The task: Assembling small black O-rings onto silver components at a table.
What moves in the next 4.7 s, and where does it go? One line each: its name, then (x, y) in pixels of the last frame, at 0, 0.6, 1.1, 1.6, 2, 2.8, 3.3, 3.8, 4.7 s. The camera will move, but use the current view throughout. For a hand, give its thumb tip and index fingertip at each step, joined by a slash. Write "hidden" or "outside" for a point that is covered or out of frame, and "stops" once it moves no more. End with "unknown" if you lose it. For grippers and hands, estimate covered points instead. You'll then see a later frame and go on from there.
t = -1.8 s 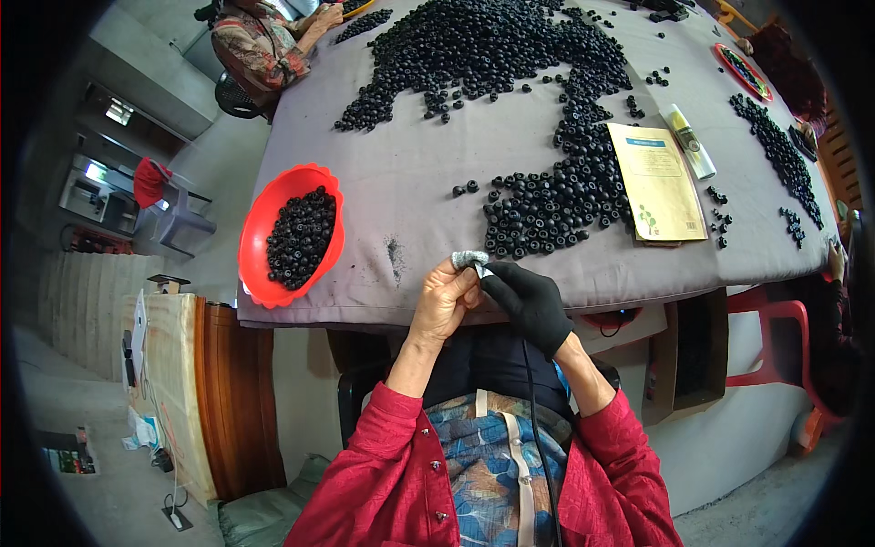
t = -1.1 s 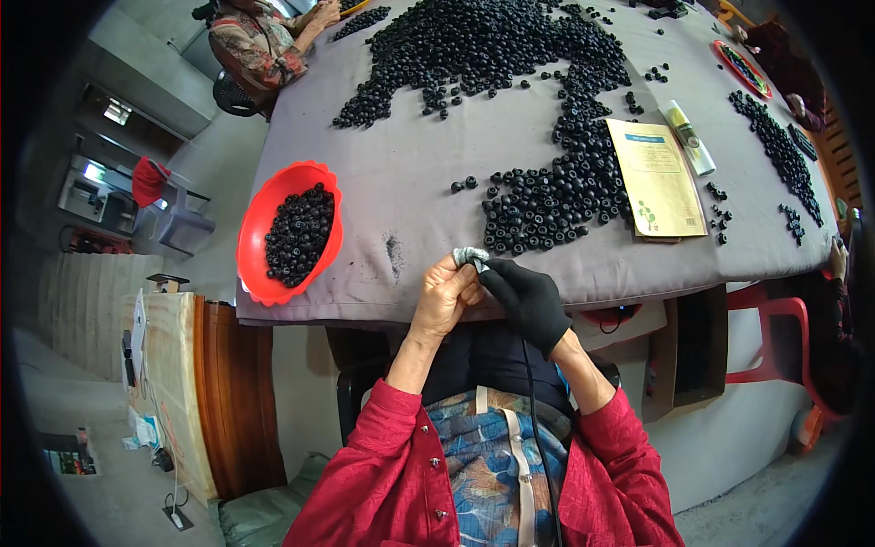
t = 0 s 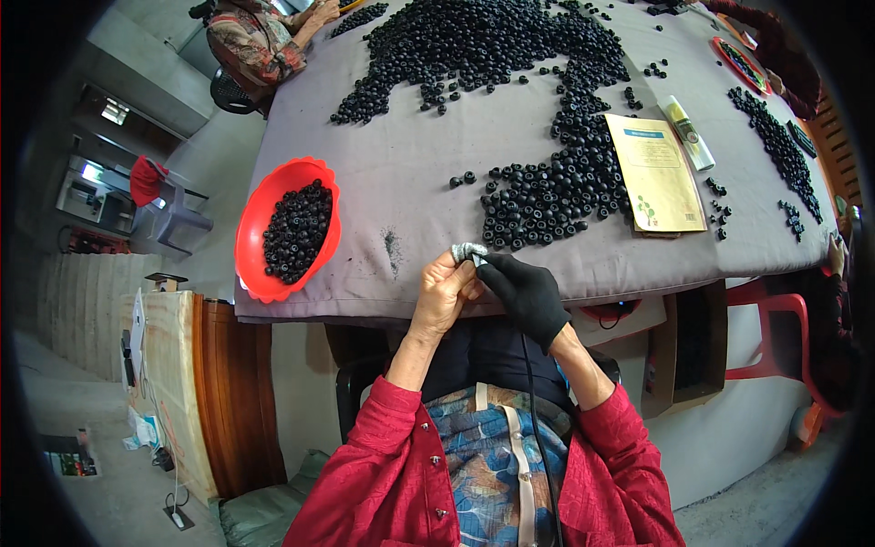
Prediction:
small black ring: (455, 182) (455, 182) (455, 182) (455, 182) (455, 182) (454, 183) (482, 247) stops
left hand: (472, 259)/(480, 257) (474, 259)/(482, 255) (470, 258)/(478, 251) (469, 259)/(478, 251) (323, 237)/(315, 221) (458, 193)/(453, 184) (481, 248)/(487, 238) (479, 253)/(486, 243) (474, 255)/(481, 245)

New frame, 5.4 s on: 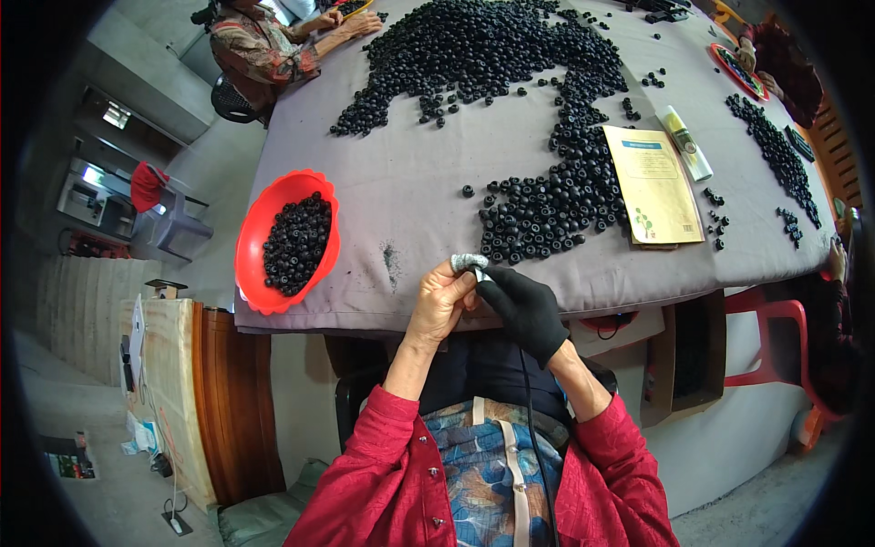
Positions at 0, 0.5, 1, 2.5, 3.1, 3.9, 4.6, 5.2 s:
silver corded rotary tool: (483, 276) (481, 275) (480, 275) (480, 276) (479, 277) (482, 273) (481, 275) (505, 257)
small black ring: (468, 191) (468, 191) (468, 191) (468, 191) (468, 191) (468, 191) (468, 192) (485, 263)
left hand: (473, 271)/(481, 264) (473, 270)/(482, 265) (474, 272)/(483, 267) (473, 273)/(479, 265) (469, 271)/(477, 265) (313, 245)/(303, 228) (472, 199)/(465, 187) (472, 258)/(485, 260)
right hand: (486, 288)/(484, 268) (489, 286)/(486, 271) (486, 285)/(483, 270) (486, 287)/(482, 276) (486, 286)/(483, 276) (487, 284)/(486, 277) (485, 286)/(486, 277) (500, 271)/(502, 256)

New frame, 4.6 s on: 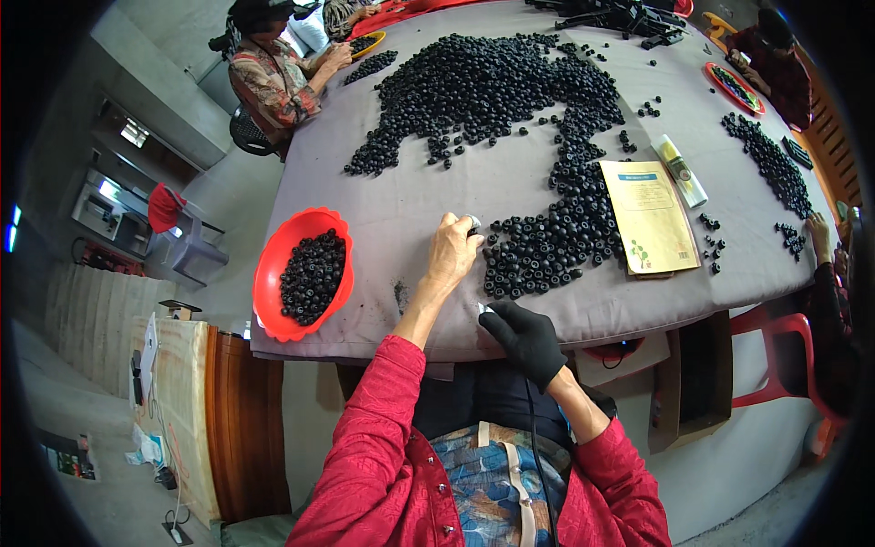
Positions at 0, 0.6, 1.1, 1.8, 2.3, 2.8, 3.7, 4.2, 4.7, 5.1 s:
silver corded rotary tool: (484, 309) (506, 292) (500, 300) (499, 304) (503, 301) (491, 310) stops
small black ring: (473, 231) (487, 297) (486, 311) (484, 309) (488, 313) (480, 302) stops
left hand: (477, 237)/(471, 226) (476, 294)/(489, 295) (487, 316)/(493, 314) (487, 313)/(493, 300) (490, 317)/(495, 314) (477, 305)/(482, 296) stops
right hand: (488, 319)/(489, 310) (501, 305)/(504, 291) (495, 312)/(500, 298) (492, 315)/(498, 298) (496, 313)/(501, 297) (491, 321)/(490, 306) stops

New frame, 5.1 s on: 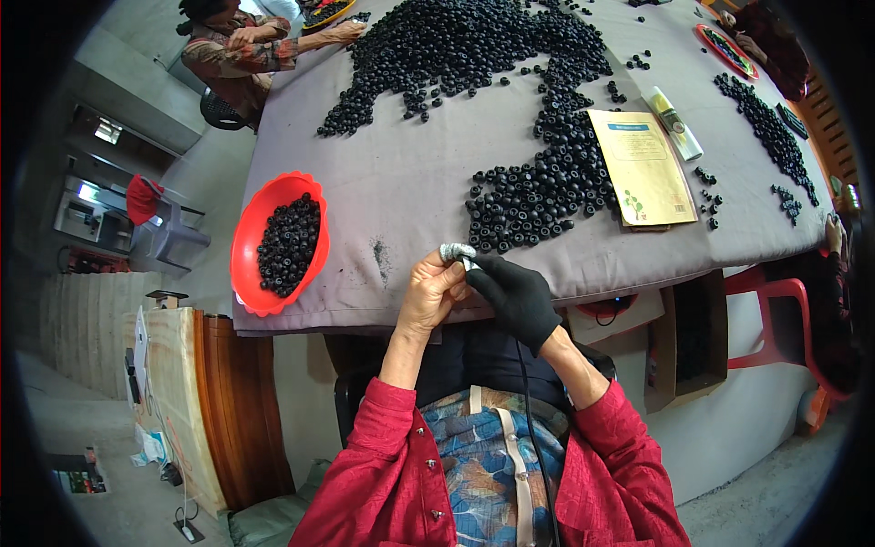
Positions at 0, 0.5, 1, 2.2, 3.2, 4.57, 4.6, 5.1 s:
silver corded rotary tool: (470, 265) (470, 265) (470, 265) (470, 266) (499, 247) (489, 251) (489, 251) (493, 245)
left hand: (461, 261)/(468, 255) (462, 260)/(470, 258) (464, 261)/(472, 258) (455, 264)/(463, 256) (488, 254)/(479, 245) (478, 260)/(480, 252) (478, 259)/(479, 251) (471, 256)/(477, 244)
right hand: (475, 276)/(473, 259) (475, 275)/(471, 259) (477, 275)/(475, 261) (476, 274)/(473, 261) (504, 251)/(494, 247) (492, 264)/(487, 251) (491, 264)/(487, 251) (497, 258)/(491, 249)

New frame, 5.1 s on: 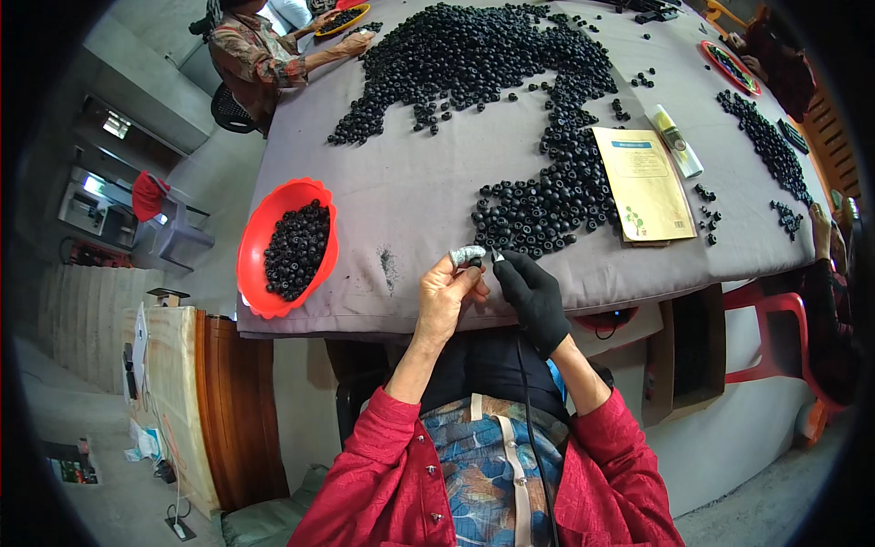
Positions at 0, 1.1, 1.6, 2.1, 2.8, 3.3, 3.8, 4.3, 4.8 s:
silver corded rotary tool: (498, 257) (479, 275) (477, 275) (477, 274) (475, 273) (476, 271) (477, 274) (486, 270) (492, 263)
left hand: (476, 267)/(482, 256) (468, 269)/(473, 264) (467, 269)/(474, 265) (467, 269)/(475, 266) (470, 271)/(475, 269) (472, 272)/(478, 271) (468, 269)/(474, 266) (348, 257)/(347, 243) (460, 260)/(450, 255)
right hand: (501, 270)/(495, 261) (482, 288)/(480, 269) (482, 285)/(479, 268) (481, 284)/(478, 268) (480, 284)/(477, 270) (481, 282)/(479, 270) (481, 286)/(479, 273) (487, 281)/(487, 273) (496, 272)/(492, 266)

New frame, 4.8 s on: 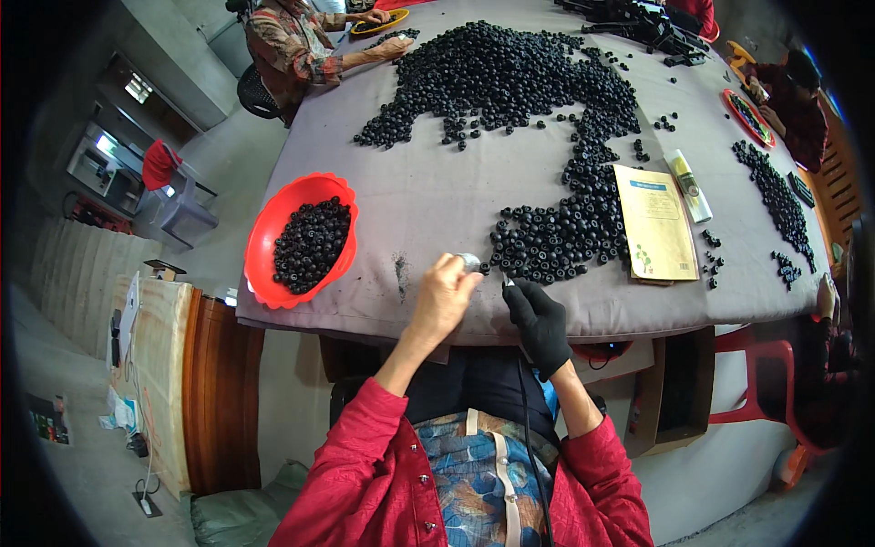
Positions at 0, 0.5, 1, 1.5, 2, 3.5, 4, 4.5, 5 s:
small black ring: (484, 268) (488, 270) (501, 292) (497, 280) (491, 280) stops
left hand: (475, 277)/(466, 271) (487, 272)/(484, 273) (498, 293)/(509, 293) (493, 284)/(501, 280) stops
right hand: (510, 293)/(505, 287) (510, 295)/(508, 286) (507, 292)/(514, 278) (513, 290)/(520, 272) (502, 303)/(500, 288) (499, 300)/(497, 284) unknown

